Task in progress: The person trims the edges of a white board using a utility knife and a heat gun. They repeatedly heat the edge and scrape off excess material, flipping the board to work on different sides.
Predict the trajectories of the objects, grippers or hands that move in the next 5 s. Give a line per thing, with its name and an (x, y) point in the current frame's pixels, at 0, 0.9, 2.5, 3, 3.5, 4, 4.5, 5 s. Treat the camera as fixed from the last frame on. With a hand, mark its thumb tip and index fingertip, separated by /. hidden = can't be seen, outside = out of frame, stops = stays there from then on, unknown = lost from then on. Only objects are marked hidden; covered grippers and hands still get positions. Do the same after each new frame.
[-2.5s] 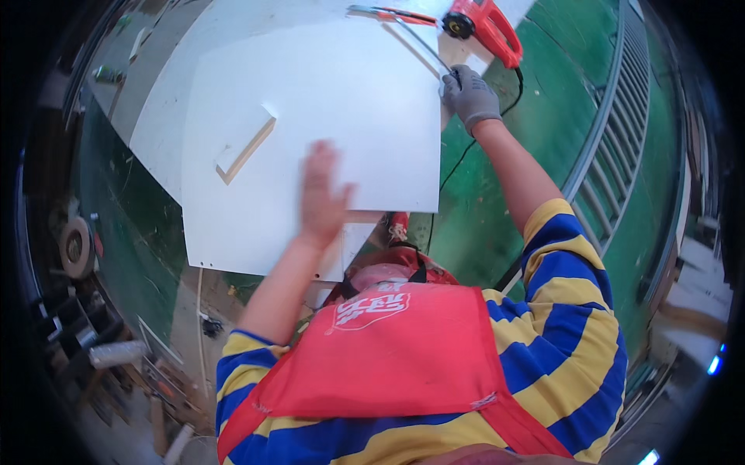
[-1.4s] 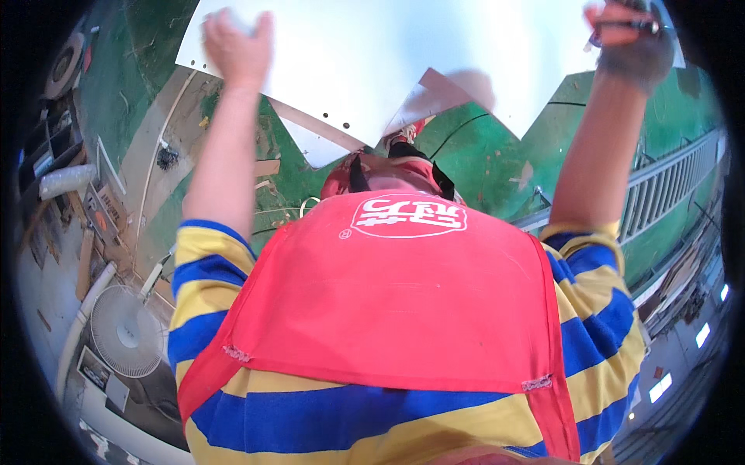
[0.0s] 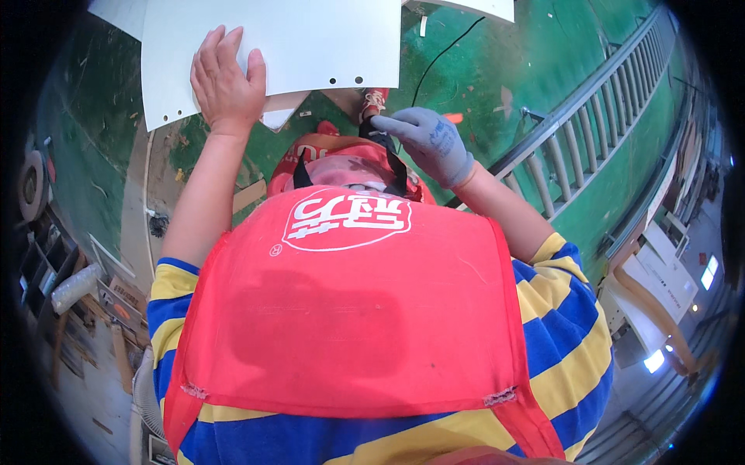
white notched board: (279, 35) outside stops
orange utility knife: hidden (447, 173) (398, 76) (393, 73) (400, 52) (423, 6) (469, 18) (502, 29)
left hand: (256, 53)/(240, 29) (374, 126)/(389, 93) (268, 28)/(249, 4) (267, 29)/(247, 6) (268, 31)/(248, 7) (265, 33)/(247, 8) (263, 35)/(246, 9) unknown
right hand: (409, 106)/(387, 89) (442, 143)/(444, 135) (414, 95)/(409, 68) (410, 91)/(406, 62) (413, 62)/(414, 41) (410, 18)/(426, 12) (463, 30)/(471, 32) (482, 35)/(489, 36)

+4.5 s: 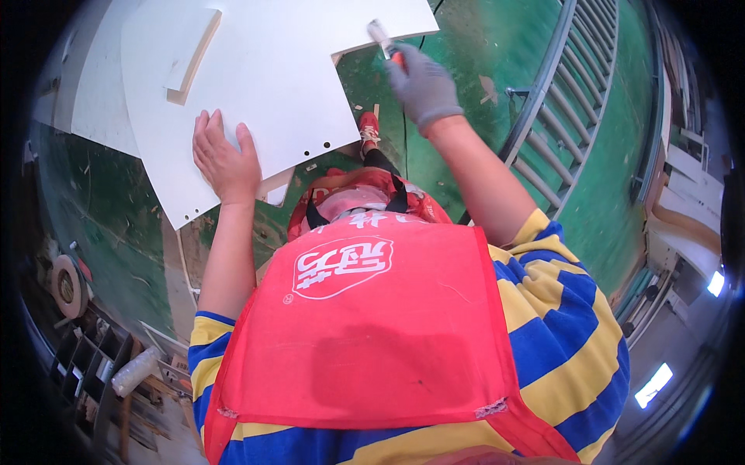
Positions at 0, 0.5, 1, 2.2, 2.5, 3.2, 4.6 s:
white notched board: (250, 72) (250, 72) (250, 72) (250, 72) (237, 86) (102, 72) (229, 37)
orange utility knife: (391, 50) (422, 41) (455, 47) outside outside stops
small white wooden block: (192, 56) (192, 56) (192, 56) (192, 56) (175, 71) hidden hidden
right hand: (400, 56)/(410, 52) (420, 50)/(429, 47) (446, 50)/(454, 47) outside (199, 74)/(173, 57) outside outside

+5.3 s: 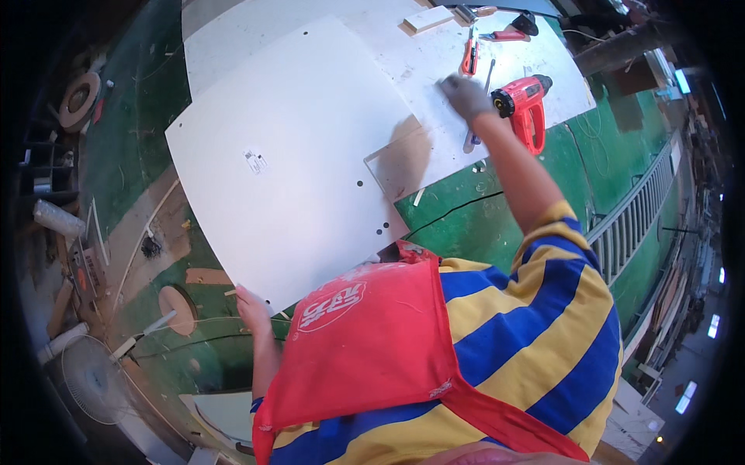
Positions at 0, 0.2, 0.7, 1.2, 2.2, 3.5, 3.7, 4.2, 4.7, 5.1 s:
white notched board: (285, 157) (292, 170) (296, 218) stops
orange utility knife: (470, 52) (477, 49) (484, 143) (424, 249) (421, 240) (383, 195) (374, 177) (405, 195) (448, 151) (448, 151)
left hand: (237, 282)/(238, 283) (249, 255)/(224, 251) (292, 179)/(266, 164) (297, 169)/(267, 157) (294, 177)/(260, 167) (302, 176)/(273, 161) (303, 175)/(273, 161) (303, 173)/(273, 159) (333, 212)/(299, 185) (334, 249)/(332, 218)
right hand: (438, 88)/(447, 92) (466, 57)/(480, 55) (481, 131)/(474, 129) (436, 260)/(432, 234) (439, 247)/(430, 224) (401, 198)/(401, 179) (389, 180)/(393, 166) (415, 197)/(419, 179) (516, 126)/(538, 117) (518, 120)/(535, 119)

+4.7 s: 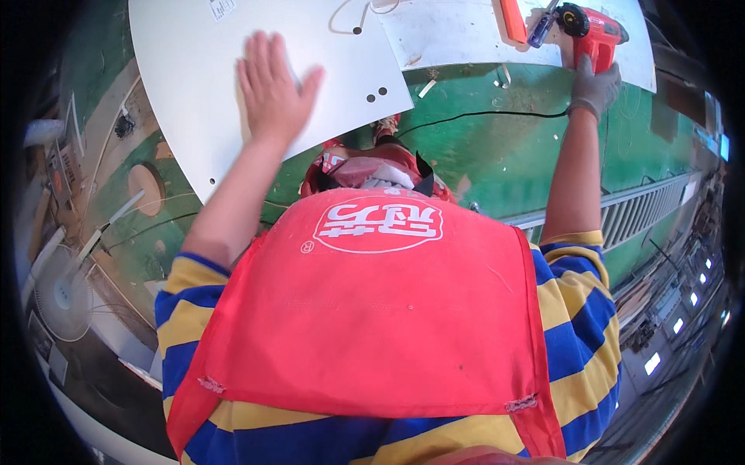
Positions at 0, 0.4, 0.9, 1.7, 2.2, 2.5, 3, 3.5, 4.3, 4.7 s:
white notched board: (268, 58) (261, 72) (253, 92) (291, 121) stops
red heat gun: (594, 33) (595, 29) (576, 128) (493, 114) (494, 111) (494, 115) (493, 114) (495, 103) stops
left hand: (317, 71)/(275, 33) (309, 120)/(313, 78) (293, 89)/(247, 52) unknown
right hand: (577, 49)/(603, 54) (577, 46)/(593, 55) (591, 181)/(560, 154) (535, 138)/(505, 131) (537, 135)/(507, 130) (538, 137)/(507, 133) (538, 136)/(507, 131) (539, 128)/(507, 125) stops

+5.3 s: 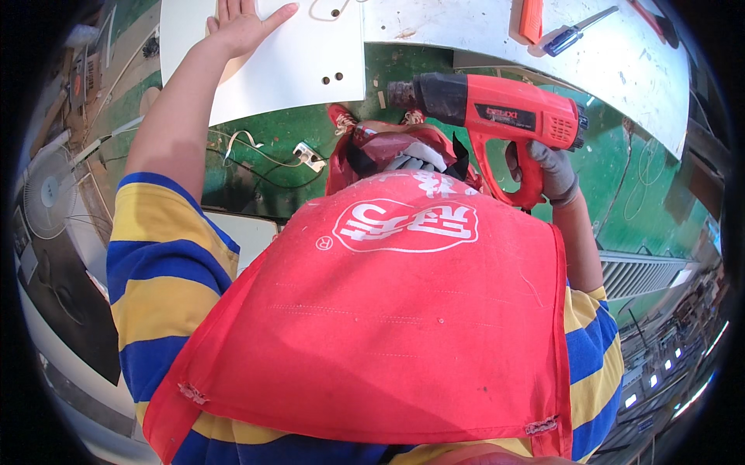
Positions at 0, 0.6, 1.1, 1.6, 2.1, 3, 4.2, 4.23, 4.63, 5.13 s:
red heat gun: (497, 109) (492, 110) (638, 95) (636, 67) stops
small white wooden block: hidden hidden hidden hidden (572, 29) (381, 108) (381, 93) (381, 93) (385, 95) (389, 97)
right hand: (536, 145)/(512, 137) (530, 144)/(508, 137) (618, 130)/(624, 118) (619, 90)/(650, 84) (600, 32)/outside (407, 74)/(410, 59) (406, 61)/(415, 49) (406, 62)/(414, 49) (410, 64)/(414, 52) (419, 64)/(403, 67)

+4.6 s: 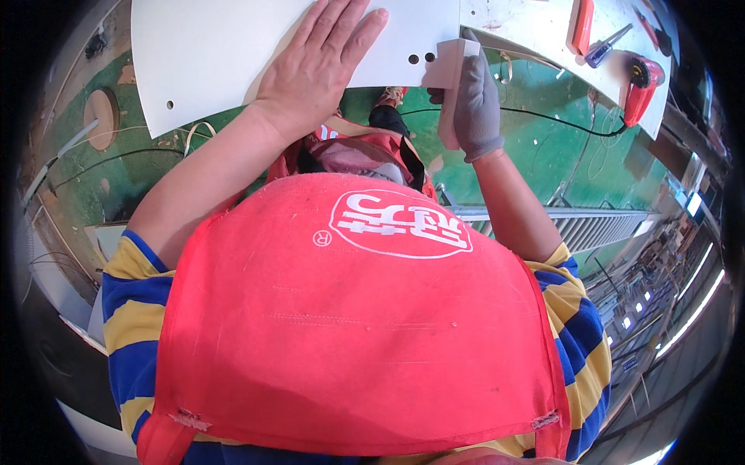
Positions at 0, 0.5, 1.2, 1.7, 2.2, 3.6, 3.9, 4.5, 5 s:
orange utility knife: (582, 24) (582, 24) (582, 24) (582, 24) (582, 24) outside outside outside outside
small white wooden block: (455, 93) (463, 97) (450, 139) (615, 42) (613, 8) hidden hidden hidden hidden
left hand: (375, 88)/(376, 10) (342, 60)/(374, 8) (329, 63)/(381, 9) (362, 35)/outside (360, 4)/outside unknown
right hand: (474, 58)/(457, 39) (484, 61)/(449, 56) (456, 98)/(443, 82) (604, 35)/(623, 35) (583, 12)/(589, 2) outside/(451, 7) outside/(454, 6) outside/(466, 13) (493, 6)/(512, 16)

